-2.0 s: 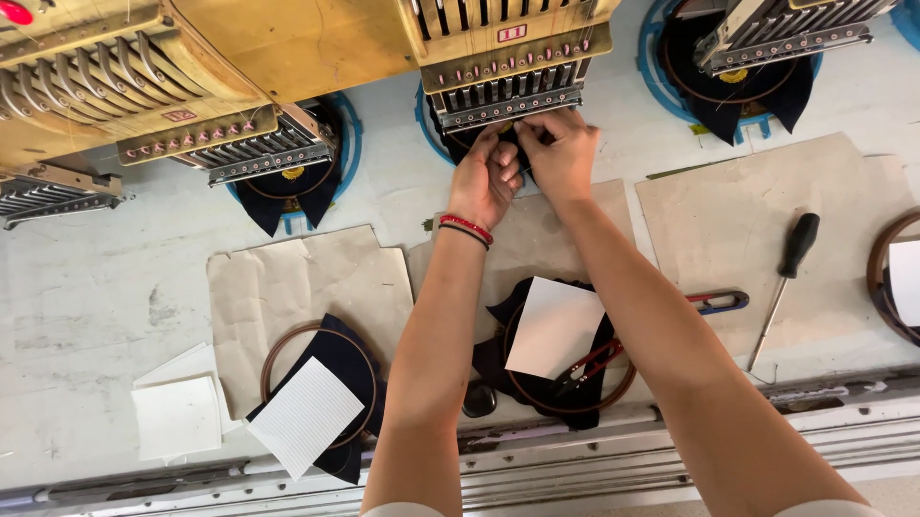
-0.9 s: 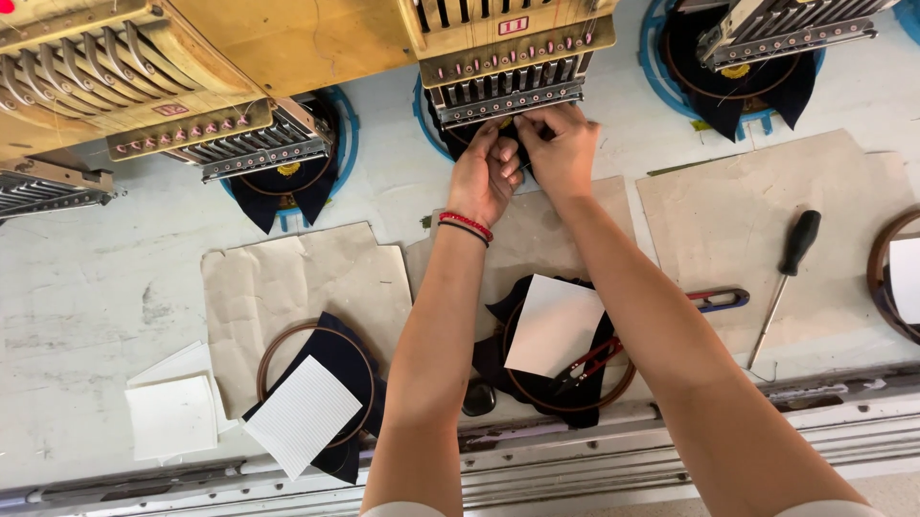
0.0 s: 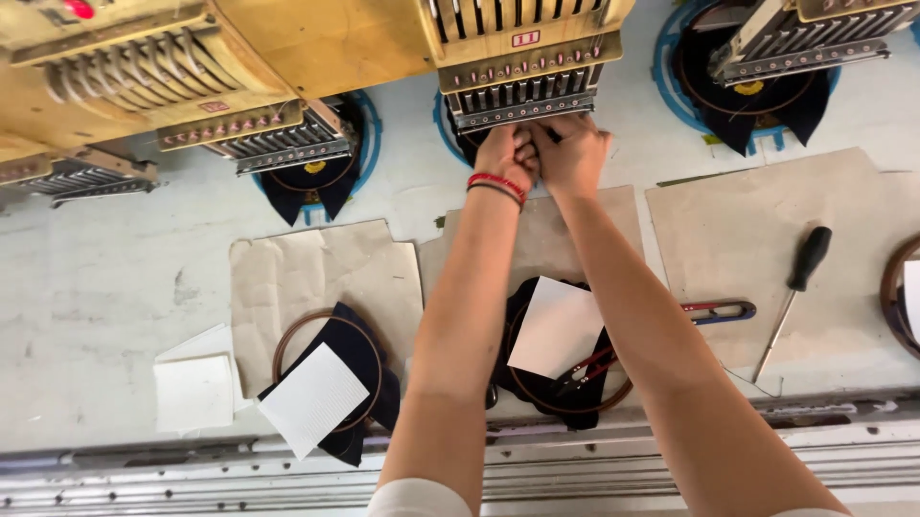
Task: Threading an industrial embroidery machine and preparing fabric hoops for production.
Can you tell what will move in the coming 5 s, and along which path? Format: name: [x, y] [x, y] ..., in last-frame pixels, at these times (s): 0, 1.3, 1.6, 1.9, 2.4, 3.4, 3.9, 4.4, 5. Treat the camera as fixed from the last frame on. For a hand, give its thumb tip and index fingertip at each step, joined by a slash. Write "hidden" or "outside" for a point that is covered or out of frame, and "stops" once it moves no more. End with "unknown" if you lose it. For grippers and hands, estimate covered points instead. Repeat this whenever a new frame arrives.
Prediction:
red thread snips: [586, 371] [586, 371] [593, 367] [615, 367] [528, 345] [318, 291] [333, 277] stops
yellow embroidery thread: hidden [249, 134] [222, 180] [275, 225] [279, 243] [295, 230] [302, 161] [284, 148] [299, 149]
left hand: [518, 115]/[518, 126] [248, 125]/[252, 139] [220, 175]/[220, 177] [286, 272]/[278, 276] [285, 295]/[294, 297] [297, 291]/[304, 287] [172, 315]/[173, 335] unknown
right hand: [529, 124]/[530, 123] [574, 356]/[577, 337] [589, 367]/[582, 351] [605, 390]/[594, 360] [430, 359]/[434, 321] [277, 297]/[238, 273] [302, 154]/[300, 157] [282, 142]/[284, 148] [301, 142]/[300, 151]

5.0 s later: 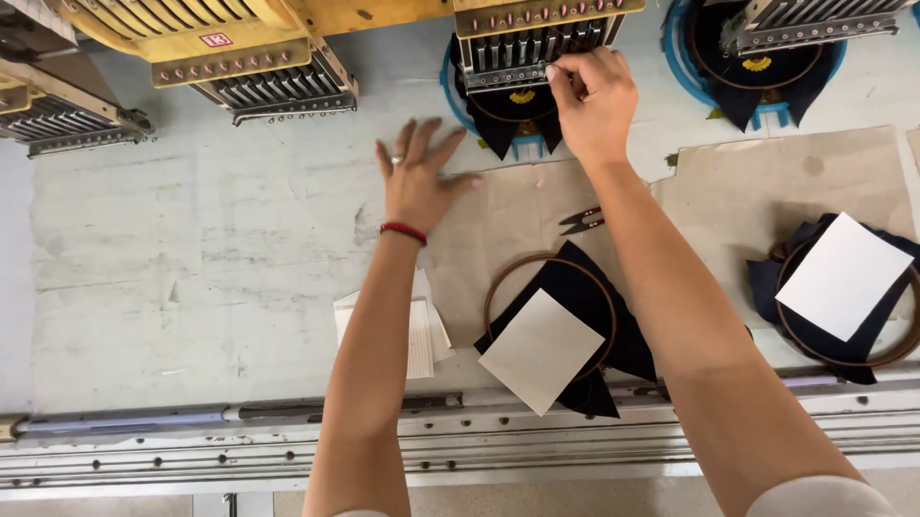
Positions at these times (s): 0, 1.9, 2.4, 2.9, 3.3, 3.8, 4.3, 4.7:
left hand: [482, 182]/[461, 129] [260, 364]/[247, 333] outside outside [147, 375]/[183, 342] [525, 89]/[533, 86] [522, 80]/[528, 87] [529, 78]/[536, 79]
right hand: [553, 65]/[553, 75] [569, 47]/[572, 52] unknown

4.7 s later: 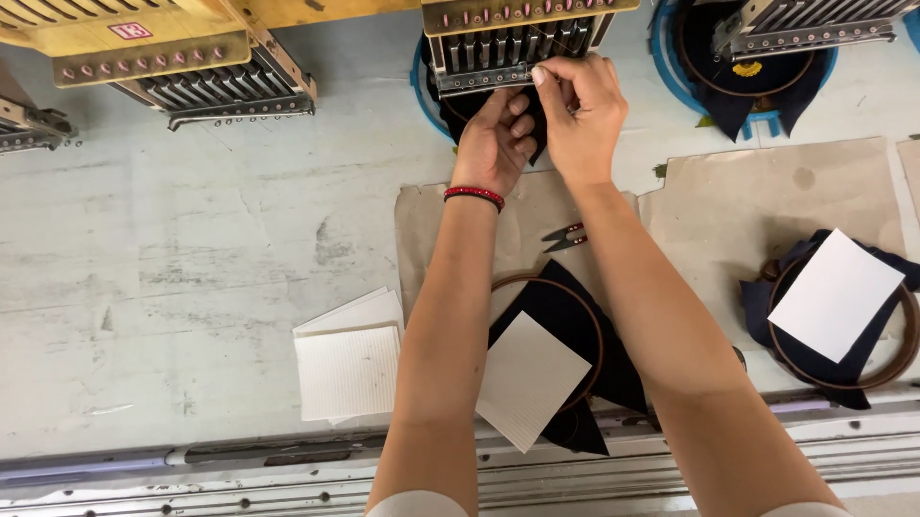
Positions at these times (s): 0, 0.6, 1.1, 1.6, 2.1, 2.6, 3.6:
yellow embroidery thread: [536, 78] [507, 142] [512, 134] hidden hidden hidden [515, 102]
left hand: [513, 84]/[521, 86] [494, 147]/[496, 157] [494, 138]/[502, 144] [606, 72]/[608, 46] outside [498, 109]/[501, 105] [493, 107]/[511, 89]
right hand: [538, 69]/[538, 75] [527, 144]/[518, 133] [522, 129]/[524, 132] [525, 119]/[523, 113] [520, 94]/[513, 96] [521, 105]/[522, 102] [519, 105]/[519, 106]

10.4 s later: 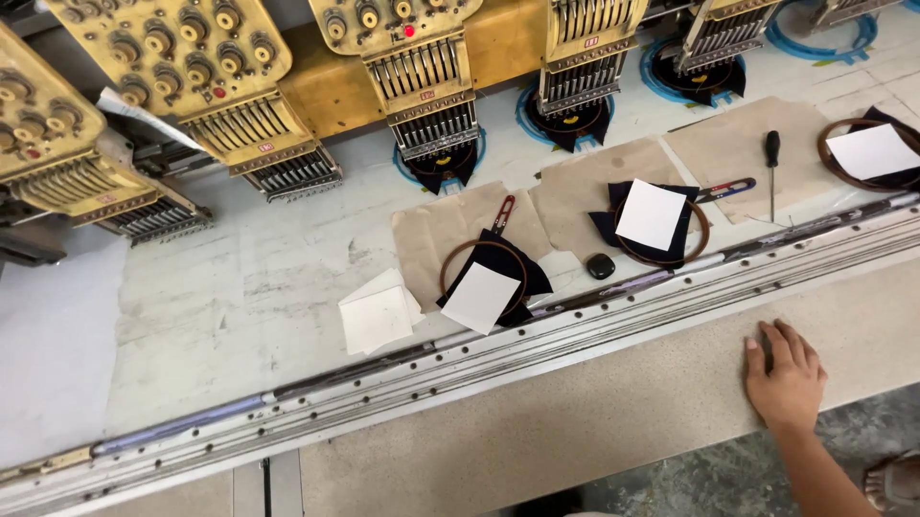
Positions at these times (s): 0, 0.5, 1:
right hand: [751, 346]/[761, 325] [750, 343]/[760, 322] [863, 359]/[890, 392]

